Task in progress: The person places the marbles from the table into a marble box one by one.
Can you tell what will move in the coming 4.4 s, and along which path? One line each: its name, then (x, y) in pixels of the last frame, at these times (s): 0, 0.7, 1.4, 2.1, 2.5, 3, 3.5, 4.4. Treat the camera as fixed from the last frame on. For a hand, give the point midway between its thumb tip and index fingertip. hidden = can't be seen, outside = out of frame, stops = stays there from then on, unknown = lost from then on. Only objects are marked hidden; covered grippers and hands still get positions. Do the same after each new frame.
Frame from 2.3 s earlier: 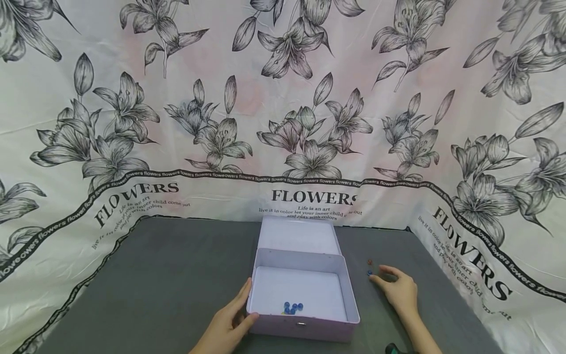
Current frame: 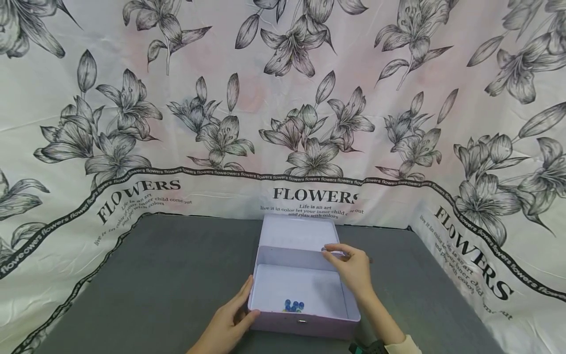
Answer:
blue glass marble: (324, 250) (302, 268) (300, 281) (282, 297) stops
right hand: (328, 249) (303, 266) (305, 277) (327, 252) (353, 253) (373, 252) (374, 256) (372, 257)

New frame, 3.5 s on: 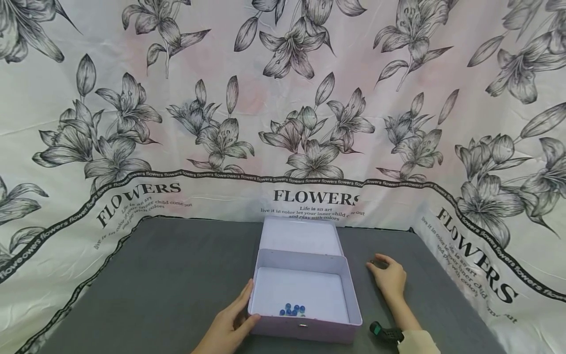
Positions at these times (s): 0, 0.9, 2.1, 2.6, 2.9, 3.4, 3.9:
reddish-brown glass marble: hidden (369, 262) (343, 255) (311, 254) (300, 257) (298, 274) (301, 284)
right hand: (376, 258) (374, 259) (346, 256) (314, 255) (303, 257) (301, 274) (304, 280)

